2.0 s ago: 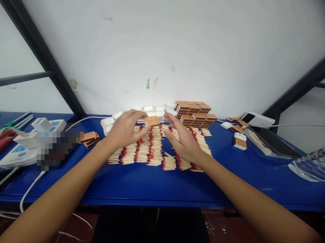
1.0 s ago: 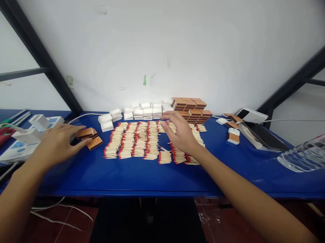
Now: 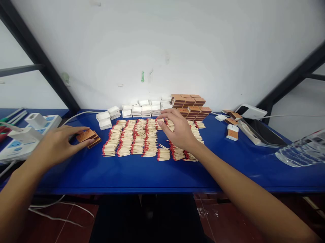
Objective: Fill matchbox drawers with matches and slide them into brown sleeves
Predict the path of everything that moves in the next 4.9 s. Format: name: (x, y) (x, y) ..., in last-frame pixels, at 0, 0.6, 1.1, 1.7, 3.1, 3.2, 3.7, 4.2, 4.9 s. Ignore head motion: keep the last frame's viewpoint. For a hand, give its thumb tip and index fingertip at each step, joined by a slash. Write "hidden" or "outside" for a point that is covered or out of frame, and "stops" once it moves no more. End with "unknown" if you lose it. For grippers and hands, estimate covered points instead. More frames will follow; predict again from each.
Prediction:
brown matchbox: (85, 135) (82, 129) (86, 134) (87, 132) (93, 120) stops
small stack of brown matchboxes: (93, 140) (93, 140) (92, 140) (92, 137) (94, 126) stops
white matchbox drawer: (103, 115) (103, 115) (103, 115) (103, 115) (103, 115) (103, 115) (106, 115) (101, 109) (149, 129)
left hand: (88, 138)/(87, 129) (87, 132)/(81, 123) (94, 141)/(88, 129) (95, 140)/(89, 123) (98, 131)/(99, 114) (98, 131)/(98, 113) (107, 119)/(103, 115) (100, 114)/(95, 108) (148, 134)/(151, 126)
right hand: (160, 121)/(158, 121) (160, 121)/(158, 121) (160, 121)/(158, 121) (160, 121)/(158, 121) (161, 122)/(158, 123) (162, 122)/(158, 123) (162, 121)/(159, 122) (164, 124)/(164, 128) (161, 145)/(167, 146)

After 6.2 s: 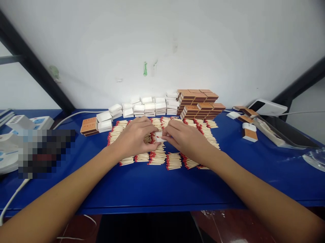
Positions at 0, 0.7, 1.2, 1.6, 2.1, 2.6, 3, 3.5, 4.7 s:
white matchbox drawer: (159, 137) (158, 128) (159, 129) (159, 129) (160, 128) (159, 128) (159, 128) (159, 131) (160, 131)
red-tipped match: hidden hidden hidden (175, 144) (166, 135) (166, 137) (167, 137) hidden hidden
left hand: (158, 141)/(158, 135) (155, 133)/(155, 126) (156, 133)/(156, 127) (156, 134)/(157, 127) (156, 133)/(157, 126) (156, 132)/(157, 126) (156, 133)/(156, 127) (157, 136)/(156, 130) (158, 136)/(156, 130)
right hand: (163, 135)/(166, 139) (177, 143)/(179, 145) (175, 142)/(179, 144) (175, 143)/(179, 145) (166, 134)/(171, 137) (168, 135)/(170, 137) (168, 136)/(171, 140) (171, 125)/(173, 129) (174, 151)/(176, 153)

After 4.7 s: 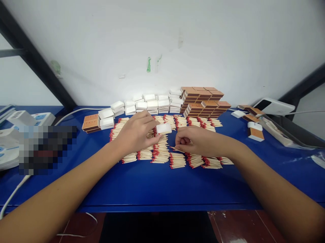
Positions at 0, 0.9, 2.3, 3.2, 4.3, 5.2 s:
red-tipped match: (175, 148) (173, 147) (173, 145) (172, 145) (172, 140) hidden
right hand: (178, 149)/(180, 151) (180, 151)/(184, 153) (179, 145)/(181, 146) (171, 148)/(178, 147) (173, 140)/(179, 143) (175, 143)/(179, 145)

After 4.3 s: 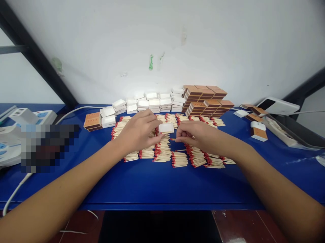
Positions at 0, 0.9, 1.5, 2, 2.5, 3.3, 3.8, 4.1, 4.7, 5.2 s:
red-tipped match: hidden (180, 151) (178, 151) (177, 150) (175, 142) hidden hidden hidden hidden hidden
red-tipped match: hidden hidden hidden hidden hidden hidden (177, 150) (177, 143) stops
right hand: (175, 139)/(181, 142) (177, 142)/(181, 145) (178, 150)/(181, 152) (178, 149)/(180, 151) (176, 143)/(180, 146) (179, 153)/(181, 154) (181, 151)/(183, 153) (178, 143)/(184, 146) stops

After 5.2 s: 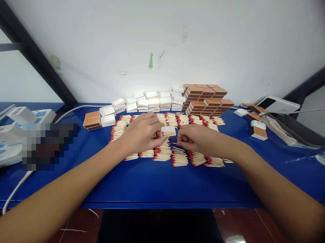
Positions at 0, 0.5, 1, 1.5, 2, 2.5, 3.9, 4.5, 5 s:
red-tipped match: (177, 143) (172, 133) (171, 136) (171, 137) hidden hidden hidden hidden hidden
red-tipped match: hidden hidden hidden hidden hidden (177, 148) (175, 145) (173, 131) (173, 131)
left hand: (167, 136)/(164, 130) (169, 139)/(166, 133) (168, 140)/(167, 132) (171, 141)/(166, 136) (171, 138)/(167, 134) (168, 135)/(165, 128) (168, 136)/(164, 131) (173, 138)/(169, 134) (173, 138)/(168, 133)
right hand: (178, 143)/(184, 146) (174, 131)/(176, 134) (174, 136)/(177, 136) (173, 136)/(175, 138) (176, 131)/(178, 133) (179, 149)/(182, 150) (176, 144)/(181, 147) (175, 129)/(178, 132) (176, 129)/(178, 132)

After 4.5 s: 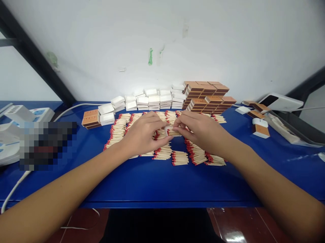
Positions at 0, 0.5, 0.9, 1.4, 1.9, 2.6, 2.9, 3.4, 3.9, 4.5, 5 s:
red-tipped match: hidden hidden hidden hidden (178, 152) (176, 149) (178, 135) (173, 131) (172, 132) hidden hidden
left hand: (173, 137)/(169, 133) (173, 137)/(168, 132) (169, 133)/(166, 128) (169, 133)/(165, 128) (169, 133)/(165, 127) (168, 133)/(164, 128) (169, 134)/(165, 129) (173, 138)/(170, 131) (173, 137)/(169, 131) (169, 134)/(167, 127) (169, 134)/(167, 126)
right hand: (175, 128)/(178, 130) (176, 128)/(178, 131) (179, 150)/(180, 151) (178, 151)/(183, 152) (180, 151)/(184, 154) (181, 146)/(182, 150) (180, 134)/(186, 138) (174, 131)/(179, 132) (174, 131)/(178, 133) (181, 155)/(185, 156) (183, 153)/(186, 156)

